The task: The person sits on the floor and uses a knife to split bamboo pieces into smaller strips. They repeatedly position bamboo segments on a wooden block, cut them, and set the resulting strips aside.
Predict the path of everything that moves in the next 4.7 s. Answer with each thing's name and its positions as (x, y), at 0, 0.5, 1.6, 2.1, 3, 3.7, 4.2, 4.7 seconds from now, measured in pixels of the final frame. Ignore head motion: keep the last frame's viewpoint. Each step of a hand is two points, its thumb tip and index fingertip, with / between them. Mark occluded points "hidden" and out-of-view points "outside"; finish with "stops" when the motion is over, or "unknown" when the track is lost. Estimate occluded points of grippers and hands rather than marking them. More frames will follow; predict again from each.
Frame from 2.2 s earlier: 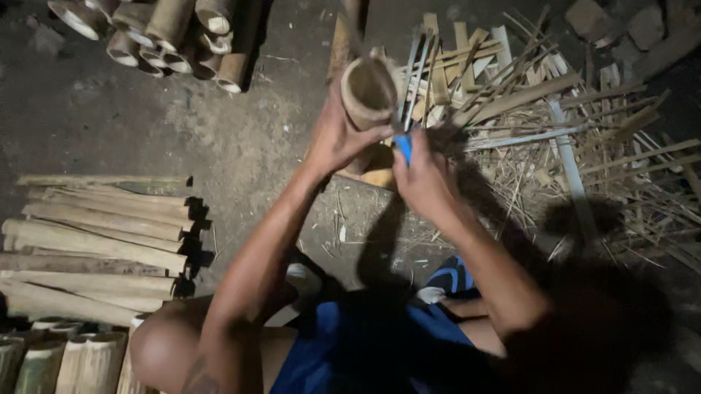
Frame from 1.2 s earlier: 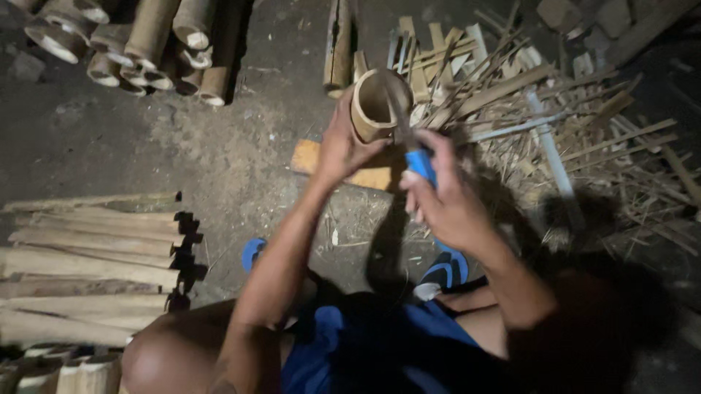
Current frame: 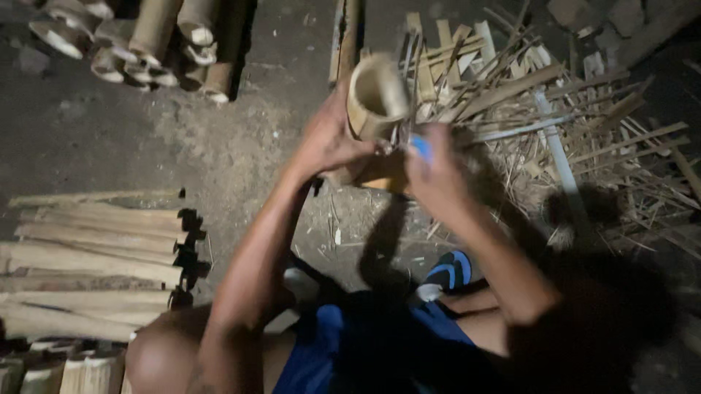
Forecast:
blue-handled machete: (405, 101) (392, 103) (412, 108) (389, 107) (371, 96) (416, 116) (398, 114) (397, 111)
pale bamboo segment: (368, 120) (359, 112) (370, 130) (364, 132) (354, 119) (395, 121) (370, 137) (370, 134)
left hand: (373, 148)/(358, 81) (380, 143)/(341, 79) (369, 157)/(361, 87) (369, 159)/(359, 86) (376, 145)/(327, 84) (411, 145)/(366, 91) (361, 160)/(367, 90) (367, 164)/(368, 84)
right hand: (419, 160)/(428, 139) (390, 144)/(400, 129) (422, 165)/(428, 132) (406, 166)/(408, 136) (379, 152)/(388, 139) (412, 160)/(420, 146) (414, 170)/(418, 133) (415, 170)/(415, 139)

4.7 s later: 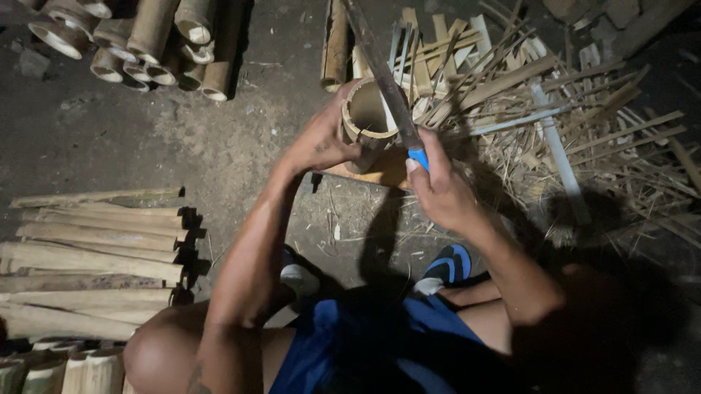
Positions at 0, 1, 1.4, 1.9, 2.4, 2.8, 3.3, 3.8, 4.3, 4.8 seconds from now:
blue-handled machete: (395, 103) (396, 113) (428, 94) (416, 108) (387, 109) (425, 96) (440, 93) (419, 102) (446, 135) (405, 133)
pale bamboo segment: (368, 127) (369, 121) (403, 108) (366, 132) (368, 130) (372, 113) (383, 112) (392, 113) (367, 107) (387, 103)
left hand: (365, 157)/(366, 77) (385, 144)/(346, 86) (411, 142)/(374, 84) (354, 157)/(354, 85) (358, 156)/(358, 87) (354, 151)/(342, 69) (382, 159)/(352, 85) (400, 136)/(367, 78) (391, 121)/(350, 75) (405, 122)/(362, 75)
right hand: (413, 162)/(413, 131) (385, 157)/(390, 165) (429, 144)/(439, 130) (424, 167)/(434, 138) (404, 171)/(406, 141) (428, 169)/(438, 149) (423, 145)/(437, 128) (406, 144)/(414, 157) (423, 165)/(435, 162) (418, 154)/(440, 128)

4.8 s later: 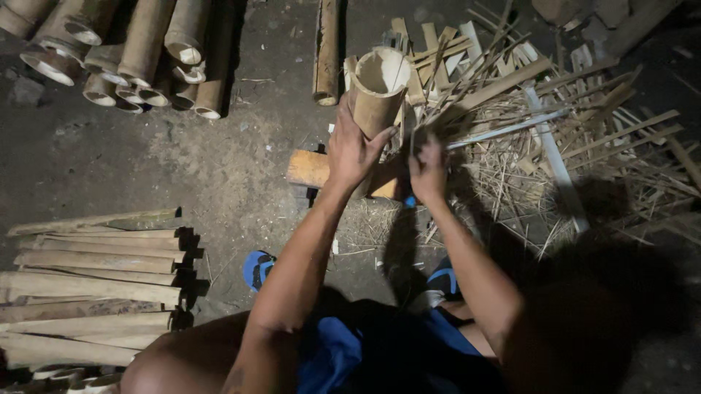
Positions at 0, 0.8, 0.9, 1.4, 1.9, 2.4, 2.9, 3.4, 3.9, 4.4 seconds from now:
pale bamboo segment: (375, 112) (343, 147) (334, 145) (309, 143) (350, 151) (365, 154) (300, 140) (328, 155) (361, 163) (399, 190)
left hand: (394, 129)/(347, 86) (353, 97)/(349, 86) (333, 81)/(327, 70) (249, 75)/(248, 72) (381, 85)/(376, 72) (398, 98)/(388, 105) (216, 74)/(221, 78) (299, 77)/(298, 78) (387, 116)/(372, 113) (227, 90)/(227, 76)
right hand: (411, 159)/(431, 132) (351, 169)/(375, 158) (376, 176)/(395, 166) (557, 173)/(539, 174) (400, 183)/(405, 169) (380, 139)/(392, 116) (539, 167)/(544, 163) (397, 176)/(404, 159) (369, 144)/(381, 124) (482, 152)/(511, 134)

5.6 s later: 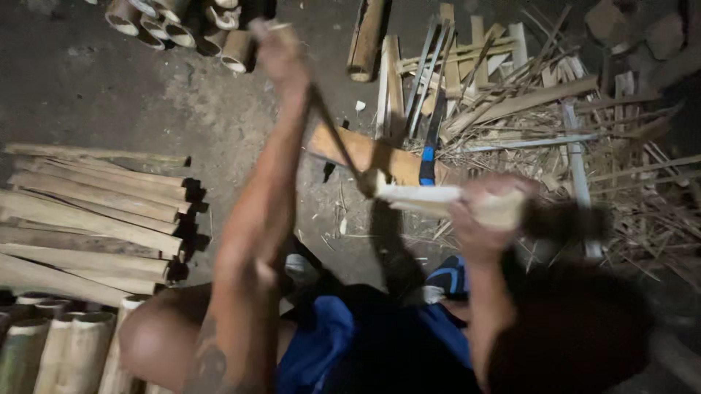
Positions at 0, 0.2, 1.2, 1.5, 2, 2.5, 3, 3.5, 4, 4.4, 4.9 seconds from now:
blue-handled machete: (434, 129) (434, 129) (434, 129) (434, 129) (434, 129) (434, 129) (434, 129) (434, 129) (429, 157) (432, 144) (435, 127)
pale bamboo segment: (427, 197) (437, 192) (383, 166) (348, 139) (243, 197) (262, 203) stops
brown bamboo tube: (367, 35) (367, 35) (367, 35) (367, 35) (367, 35) (367, 35) outside (389, 77) (400, 115) (412, 131) (388, 120)
left hand: (349, 53)/(357, 64) (276, 59)/(281, 67) (399, 179)/(373, 130) (361, 166)/(338, 115) (275, 188)/(246, 157) (351, 86)/(348, 84) (358, 45)/(354, 46) (384, 100)/(383, 81) (409, 140)/(378, 99) (409, 166)/(383, 81) (398, 165)/(363, 71)
right hand: (465, 166)/(519, 158) (542, 180)/(586, 179) (401, 131)/(415, 122) (387, 98)/(407, 82) (324, 157)/(323, 154) (365, 102)/(366, 96) (390, 103)/(387, 103) (410, 74)/(383, 76) (419, 194)/(445, 178) (411, 184)/(426, 164) (414, 159)/(425, 150)

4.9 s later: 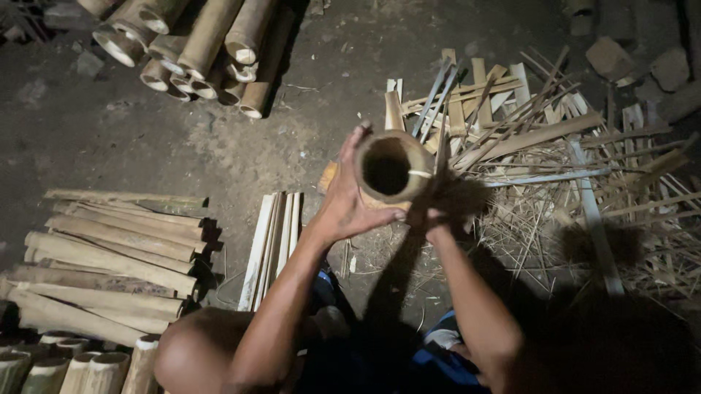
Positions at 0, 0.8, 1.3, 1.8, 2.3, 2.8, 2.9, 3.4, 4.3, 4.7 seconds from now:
blue-handled machete: (440, 164) (430, 158) (430, 157) (443, 136) (462, 161) (460, 157) (477, 152) (455, 146) (469, 164) (448, 173)
brown bamboo tube: (390, 175) (415, 192) (411, 192) (430, 167) (430, 186) (431, 186) (434, 175) (432, 167) (436, 202) (429, 200)
left hand: (403, 217)/(363, 131) (412, 203)/(388, 124) (417, 197)/(398, 123) (438, 179)/(399, 114) (405, 203)/(401, 120) (421, 206)/(402, 114) (415, 202)/(396, 113) (423, 189)/(398, 117) (405, 219)/(417, 132) (402, 219)/(406, 133)
right hand: (420, 196)/(431, 187) (441, 228)/(453, 205) (437, 216)/(450, 194) (456, 195)/(467, 176) (470, 224)/(482, 183) (469, 229)/(473, 202) (478, 224)/(483, 207) (459, 205)/(469, 187) (476, 233)/(483, 198) (463, 239)/(470, 205)

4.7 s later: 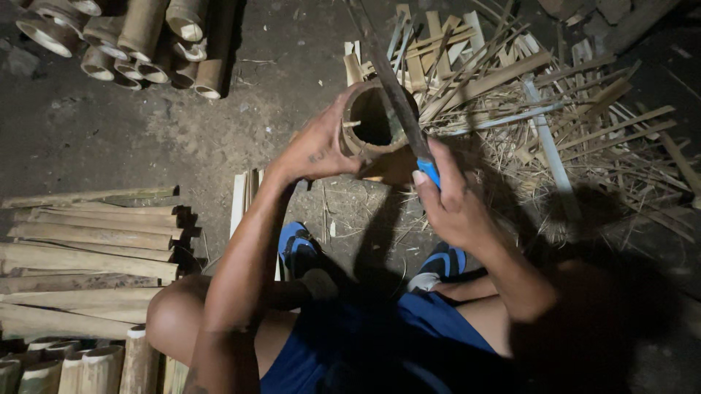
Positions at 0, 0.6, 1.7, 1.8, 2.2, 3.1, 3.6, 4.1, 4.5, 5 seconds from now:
blue-handled machete: (403, 115) (409, 93) (418, 111) (443, 100) (402, 117) (384, 89) (383, 96) (396, 73) (427, 133) (406, 135)
brown bamboo tube: (377, 131) (378, 119) (373, 116) (370, 125) (374, 130) (361, 103) (359, 115) (363, 88) (362, 90) (354, 81)
left hand: (365, 168)/(359, 81) (378, 149)/(354, 79) (383, 141)/(352, 68) (370, 153)/(350, 73) (354, 161)/(352, 81) (379, 132)/(330, 60) (379, 128)/(333, 56) (381, 105)/(328, 49) (381, 103)/(325, 46) (380, 97)/(325, 41)
right hand: (421, 175)/(425, 141) (413, 139)/(425, 125) (424, 172)/(429, 147) (442, 164)/(448, 141) (418, 173)/(422, 136) (387, 141)/(399, 121) (381, 139)/(398, 119) (399, 110)/(411, 97) (414, 165)/(430, 158) (398, 123)/(432, 87)

